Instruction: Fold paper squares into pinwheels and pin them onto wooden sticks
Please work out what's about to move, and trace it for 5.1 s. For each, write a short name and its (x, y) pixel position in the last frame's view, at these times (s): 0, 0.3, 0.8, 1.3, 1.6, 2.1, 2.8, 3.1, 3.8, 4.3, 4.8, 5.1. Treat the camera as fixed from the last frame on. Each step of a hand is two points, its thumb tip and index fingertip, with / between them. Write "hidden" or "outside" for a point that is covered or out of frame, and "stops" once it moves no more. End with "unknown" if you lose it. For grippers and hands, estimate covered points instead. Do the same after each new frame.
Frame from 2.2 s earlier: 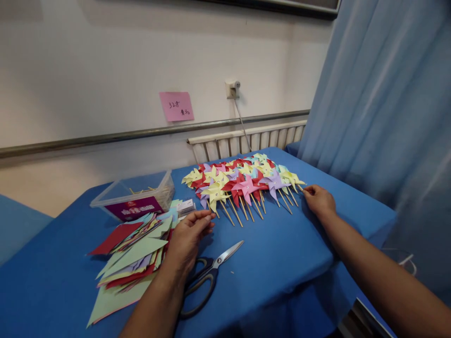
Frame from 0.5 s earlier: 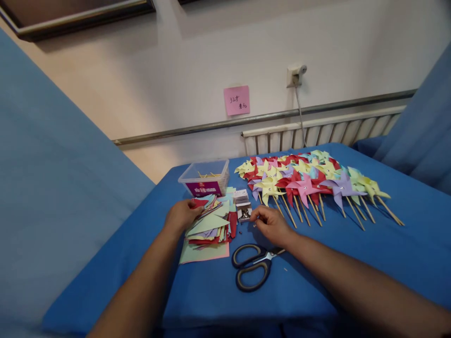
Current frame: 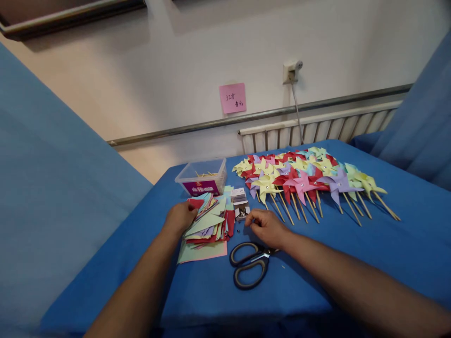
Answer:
red paper square: (195, 204) (190, 204) (199, 198) (198, 199) (206, 199) (245, 182) (259, 190) (257, 192) (256, 190) (251, 192) (244, 190) (246, 189)
left hand: (198, 211)/(197, 215) (190, 210)/(192, 214) (203, 203)/(200, 210) (202, 202)/(200, 209) (201, 203)/(199, 210) (239, 177)/(233, 177) (253, 193)/(251, 193) (248, 191)/(247, 190) (253, 191)/(255, 190) (251, 191)/(249, 189) (245, 189)/(242, 187) (247, 190)/(244, 188)
right hand: (255, 226)/(246, 228) (254, 227)/(245, 229) (254, 226)/(245, 228) (254, 221)/(247, 222) (256, 218)/(249, 218) (268, 187)/(260, 188) (264, 191)/(262, 189) (265, 191)/(268, 202) (262, 193)/(263, 195) (262, 196)/(263, 193) (260, 200)/(261, 194) (252, 208)/(255, 211)

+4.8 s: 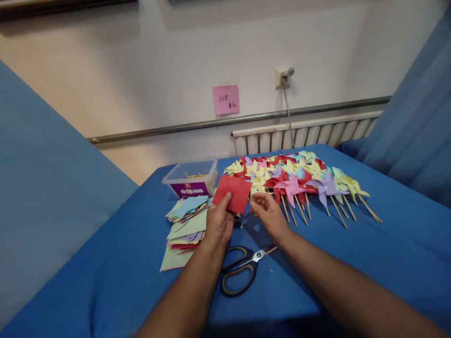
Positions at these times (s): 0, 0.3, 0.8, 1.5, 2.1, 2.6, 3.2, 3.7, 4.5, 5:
red paper square: (233, 193) (236, 193) (234, 194) (241, 197) (243, 197) (239, 194) (241, 194) (242, 196) stops
left hand: (234, 193)/(231, 190) (236, 194)/(234, 192) (235, 194)/(233, 194) (249, 205)/(245, 200) (249, 205)/(247, 203) (242, 198)/(239, 196) (246, 199)/(244, 197) (246, 199)/(244, 195) (248, 200)/(245, 195) (252, 202)/(247, 195)
right hand: (249, 204)/(251, 198) (241, 212)/(244, 216) (249, 207)/(248, 211) (247, 213)/(245, 195) (248, 206)/(250, 210) (261, 198)/(258, 193) (248, 210)/(245, 208) (247, 211)/(244, 213) (252, 204)/(253, 208) (254, 203)/(255, 208)

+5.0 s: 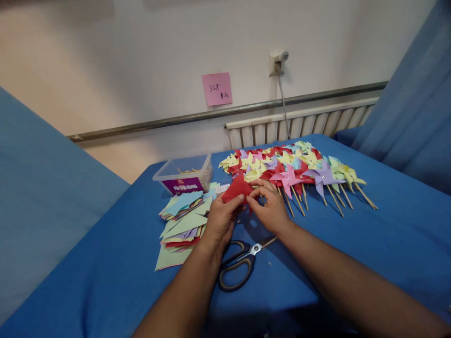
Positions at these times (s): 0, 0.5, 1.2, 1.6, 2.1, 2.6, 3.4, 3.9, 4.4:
left hand: (246, 196)/(242, 189) (245, 195)/(241, 191) (243, 194)/(240, 191) (248, 196)/(242, 188) (245, 195)/(240, 189) (247, 196)/(240, 189) (249, 198)/(243, 188) (241, 194)/(236, 189) (234, 194)/(229, 190)
right hand: (249, 197)/(251, 202) (250, 197)/(250, 201) (250, 196)/(251, 201) (250, 197)/(251, 201) (257, 186)/(259, 178) (250, 192)/(248, 191) (250, 193)/(247, 189) (254, 195)/(257, 179) (250, 209)/(240, 196)

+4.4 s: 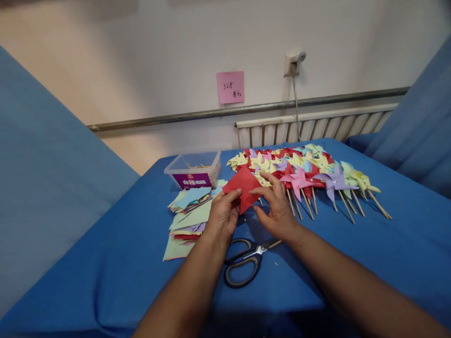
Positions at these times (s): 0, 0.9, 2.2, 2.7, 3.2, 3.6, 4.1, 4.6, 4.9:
red paper square: (243, 188) (245, 188) (248, 193) (251, 197) (251, 194) (252, 197) (251, 195) stops
left hand: (245, 191)/(239, 186) (252, 195)/(245, 192) (248, 194)/(245, 188) (253, 197)/(246, 196) (255, 199)/(252, 193) (257, 203)/(254, 193) (258, 197)/(252, 189) stops
right hand: (259, 207)/(250, 194) (255, 199)/(257, 203) (259, 201)/(256, 197) (262, 198)/(256, 203) (257, 204)/(257, 202) (256, 205)/(261, 205) (256, 204)/(260, 206) (260, 197)/(263, 202) (261, 195)/(264, 201)

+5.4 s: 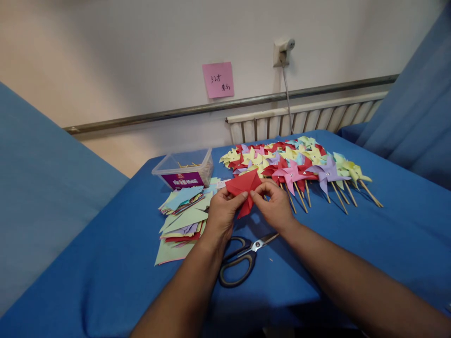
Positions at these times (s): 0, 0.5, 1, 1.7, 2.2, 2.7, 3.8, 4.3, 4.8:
red paper square: (245, 190) (245, 190) (248, 204) (258, 187) (250, 192) (245, 193) (237, 189) (240, 194) (242, 196)
left hand: (251, 193)/(244, 184) (252, 194)/(244, 186) (253, 211)/(250, 197) (254, 193)/(249, 189) (255, 196)/(247, 191) (248, 194)/(240, 190) (237, 191)/(232, 187) (244, 198)/(240, 192) (246, 197)/(240, 191)
right hand: (253, 192)/(257, 198) (252, 194)/(257, 200) (249, 207)/(251, 196) (258, 183)/(260, 181) (251, 189)/(254, 186) (252, 188)/(258, 181) (259, 202)/(243, 192) (248, 205)/(245, 204) (247, 203)/(251, 204)

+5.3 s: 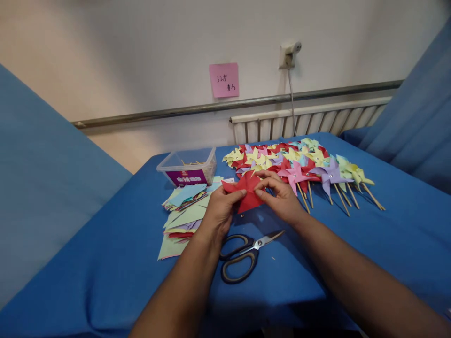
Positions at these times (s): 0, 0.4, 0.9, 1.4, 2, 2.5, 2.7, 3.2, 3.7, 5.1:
right hand: (257, 192)/(257, 193) (264, 202)/(251, 196) (252, 200)/(255, 199) (253, 192)/(258, 196) (252, 197)/(258, 199) (254, 195)/(258, 199) stops

